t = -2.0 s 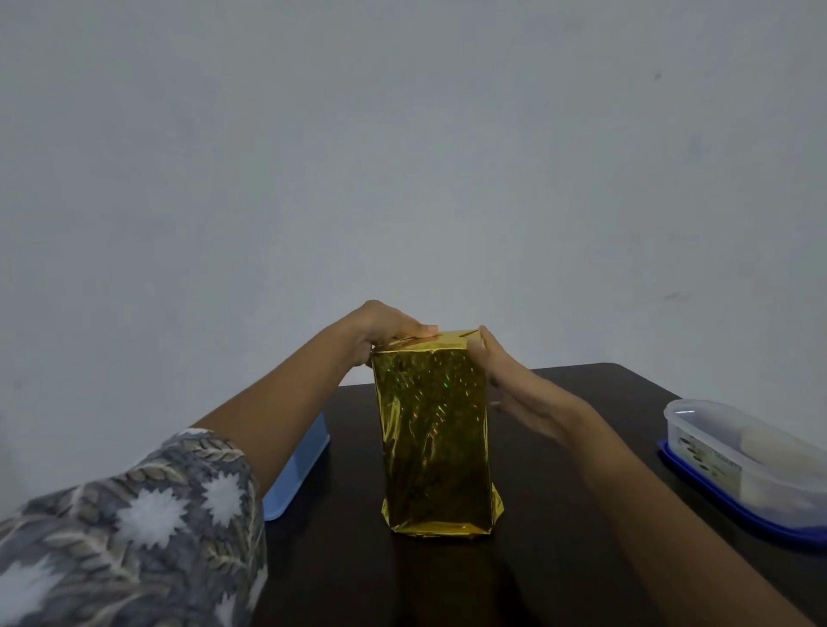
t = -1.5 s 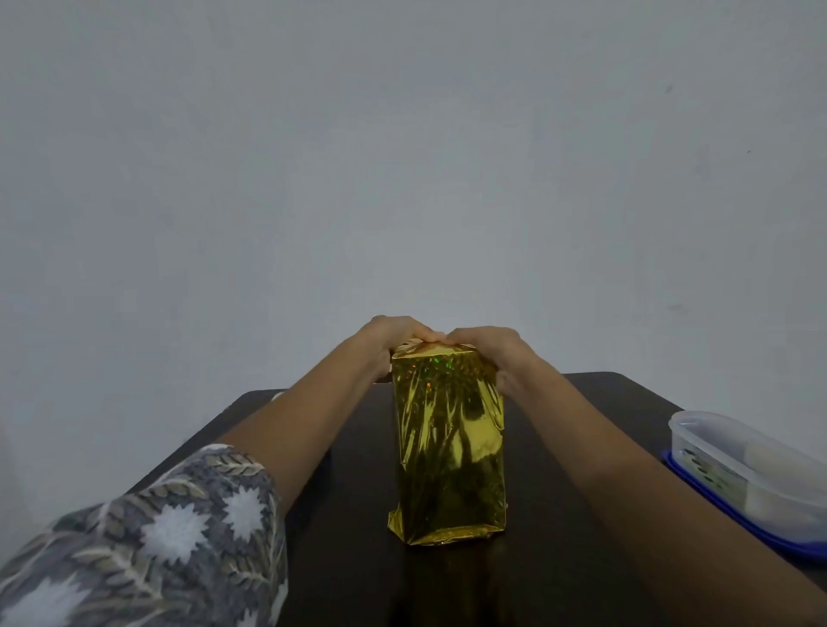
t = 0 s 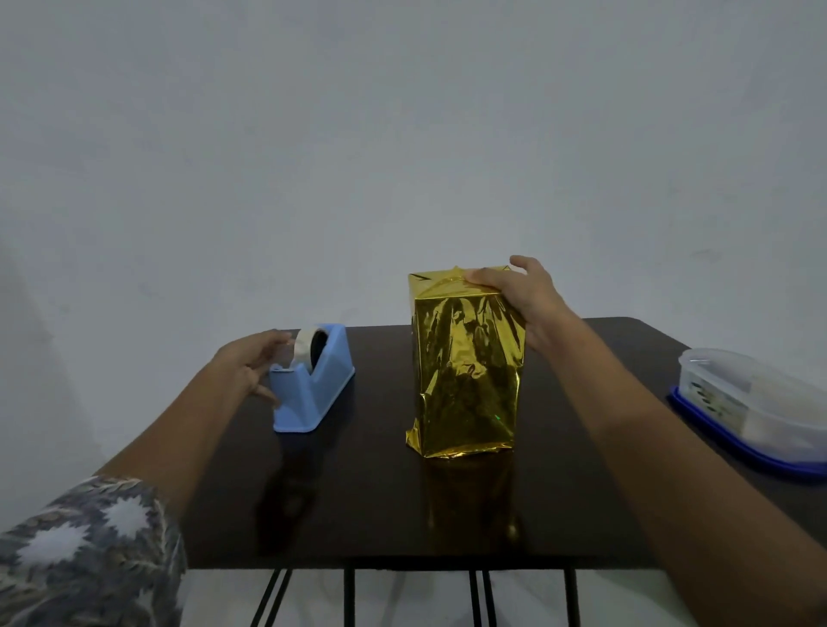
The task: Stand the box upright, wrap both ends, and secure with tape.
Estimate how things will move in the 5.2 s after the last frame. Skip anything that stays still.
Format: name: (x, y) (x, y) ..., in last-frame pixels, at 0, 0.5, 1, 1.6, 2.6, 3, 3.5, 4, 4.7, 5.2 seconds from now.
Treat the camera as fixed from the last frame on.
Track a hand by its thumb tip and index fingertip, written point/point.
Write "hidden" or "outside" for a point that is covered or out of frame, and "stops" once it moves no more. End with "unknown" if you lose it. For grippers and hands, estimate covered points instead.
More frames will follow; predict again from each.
strip of clear tape: hidden hidden hidden hidden hidden hidden hidden (470, 230) (496, 263) (493, 272)
left hand: (298, 343)/(295, 349) (300, 338)/(295, 342) (291, 340)/(284, 347) (289, 351)/(279, 361) (290, 376)/(278, 398) (288, 383)/(275, 406) (292, 394)/(287, 409) (474, 241)/(456, 252) (502, 262)/(483, 281) (493, 270)/(476, 280)
right hand: (463, 277)/(503, 261) (463, 278)/(507, 257) (463, 276)/(510, 260) (466, 277)/(511, 260) (465, 275)/(509, 260) (469, 274)/(512, 256) (473, 281)/(518, 248) (492, 291)/(513, 248) stops

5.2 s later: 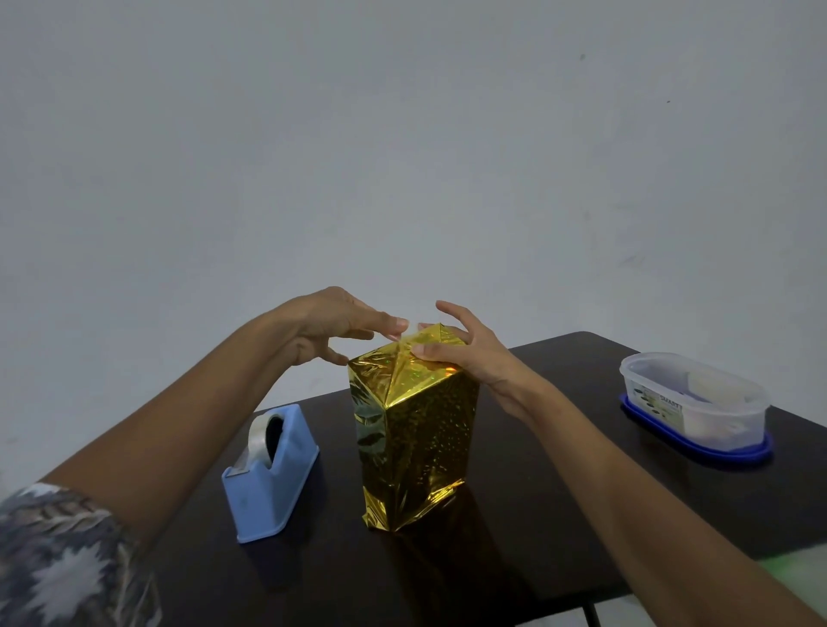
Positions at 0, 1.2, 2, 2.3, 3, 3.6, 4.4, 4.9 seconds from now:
left hand: (406, 331)/(397, 341) (409, 339)/(392, 349) (417, 338)/(392, 344) (405, 344)/(394, 343) (402, 340)/(393, 338) (389, 341)/(387, 337) (384, 356)/(377, 353) (360, 347)/(354, 348)
right hand: (415, 349)/(431, 303) (414, 351)/(429, 304) (415, 333)/(427, 311) (409, 335)/(426, 306) (406, 333)/(427, 302) (404, 336)/(426, 300) (405, 335)/(428, 302) (395, 333)/(423, 303)

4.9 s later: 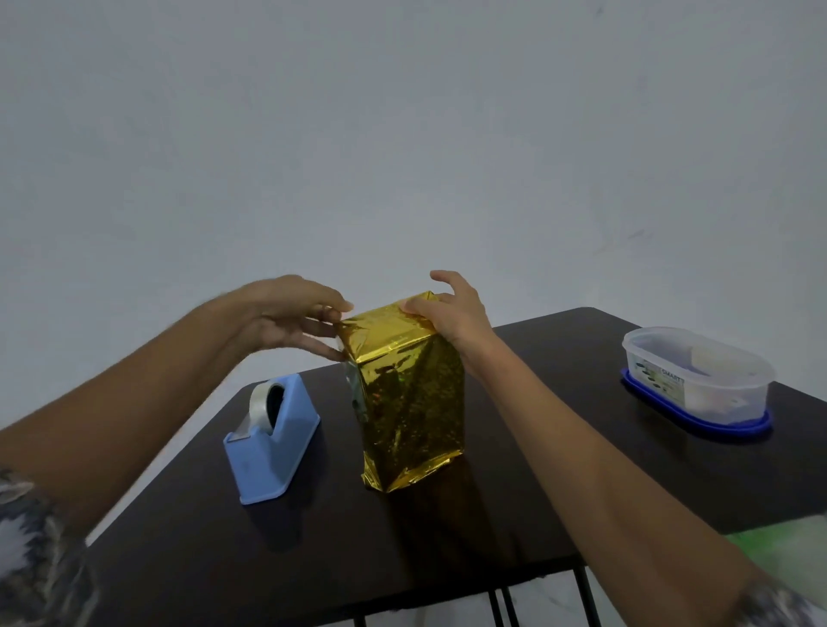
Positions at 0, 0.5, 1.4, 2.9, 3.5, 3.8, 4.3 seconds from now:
box wrapped in gold foil: (406, 393) (406, 396) (407, 391) (420, 370) stops
left hand: (360, 313)/(353, 314) (372, 306)/(369, 313) (431, 350)/(411, 294) (473, 281)/(435, 272) (430, 240)/(426, 236) (363, 267)/(362, 251) (345, 249)/(329, 219)
right hand: (396, 300)/(425, 271) (386, 298)/(407, 287) (458, 259)/(437, 285) (428, 392)/(450, 341) (435, 400)/(453, 340) (429, 401)/(446, 345) (437, 399)/(448, 339)

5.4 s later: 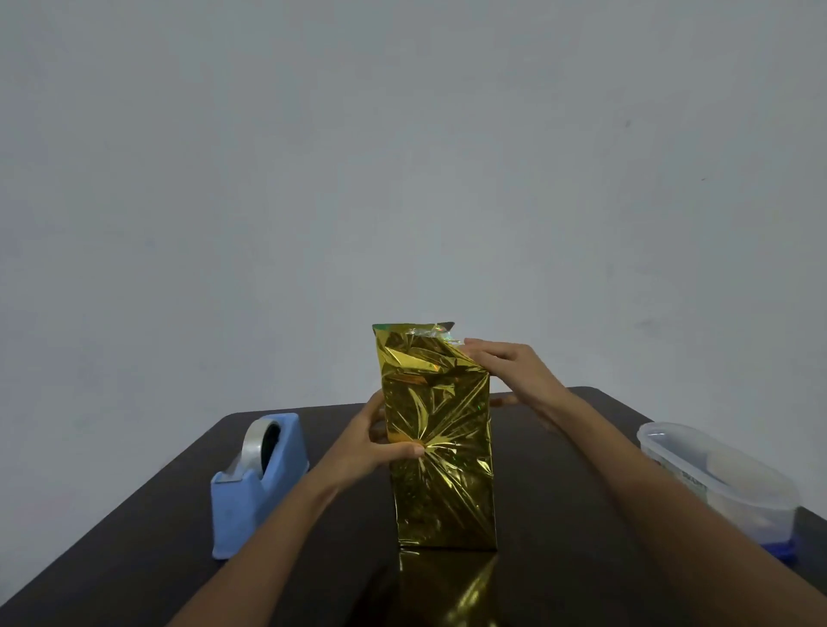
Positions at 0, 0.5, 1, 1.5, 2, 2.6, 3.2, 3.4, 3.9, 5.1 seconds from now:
left hand: (429, 451)/(405, 392) (425, 455)/(402, 393) (426, 450)/(403, 390) (424, 451)/(401, 394) (424, 452)/(407, 403) (439, 344)/(430, 377) (444, 373)/(435, 385) (444, 377)/(432, 383) (442, 375)/(425, 383) (253, 466)/(235, 472)
right hand: (462, 347)/(450, 345) (462, 318)/(451, 305) (529, 272)/(508, 283) (460, 356)/(449, 350) (437, 370)/(427, 350) (428, 378)/(423, 348) (438, 362)/(434, 355) (428, 374)/(427, 354) (426, 382)/(428, 349) (430, 378)/(435, 344)

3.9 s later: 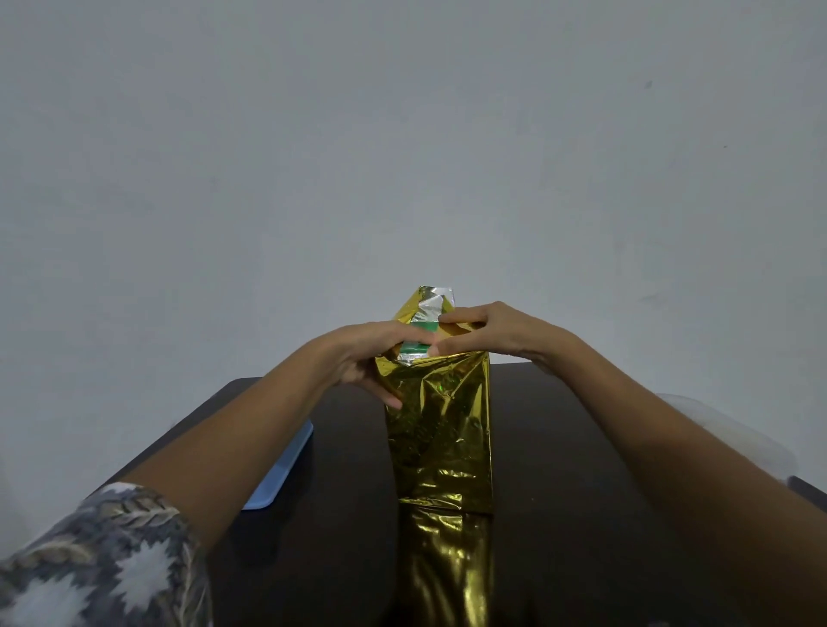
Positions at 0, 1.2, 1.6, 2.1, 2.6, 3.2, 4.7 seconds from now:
strip of clear tape: hidden hidden hidden hidden hidden (241, 418) (434, 335)
left hand: (445, 341)/(428, 350) (258, 427)/(241, 432) (246, 414)/(245, 416) (241, 427)/(237, 434) (245, 433)/(236, 453) (254, 419)/(255, 436) (453, 328)/(438, 328)

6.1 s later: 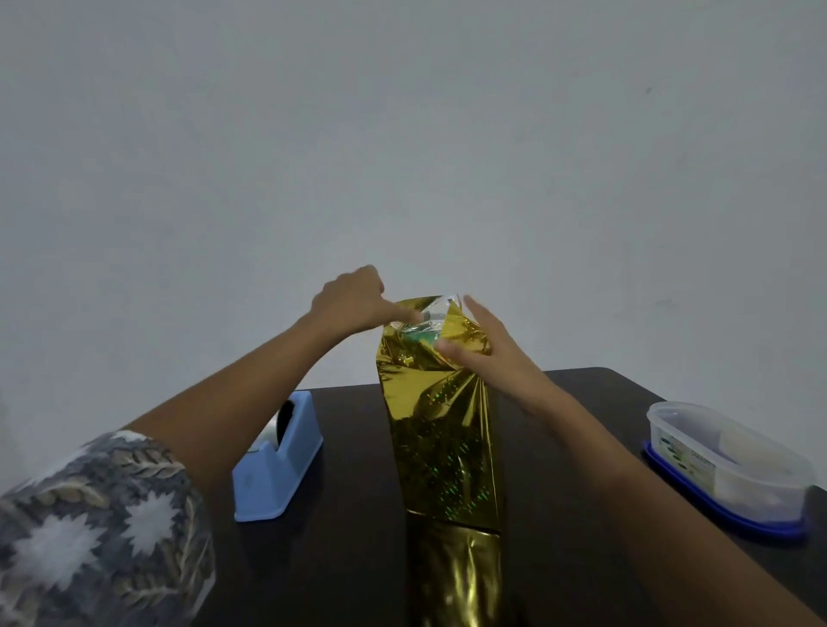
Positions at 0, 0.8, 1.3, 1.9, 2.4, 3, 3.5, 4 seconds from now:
box wrapped in gold foil: (441, 419) (429, 422) (421, 421) stops
left hand: (423, 313)/(383, 296) (390, 330)/(401, 333) (389, 349)/(416, 338) (400, 354)/(420, 334) (407, 384)/(424, 333) (408, 391)/(410, 313) (391, 401)/(395, 300) (264, 429)/(248, 454)
right hand: (424, 347)/(455, 295) (427, 400)/(483, 318) (413, 402)/(478, 310) (409, 405)/(474, 307) (420, 315)/(415, 302) (399, 363)/(393, 337) (393, 368)/(400, 325) (392, 373)/(401, 329)

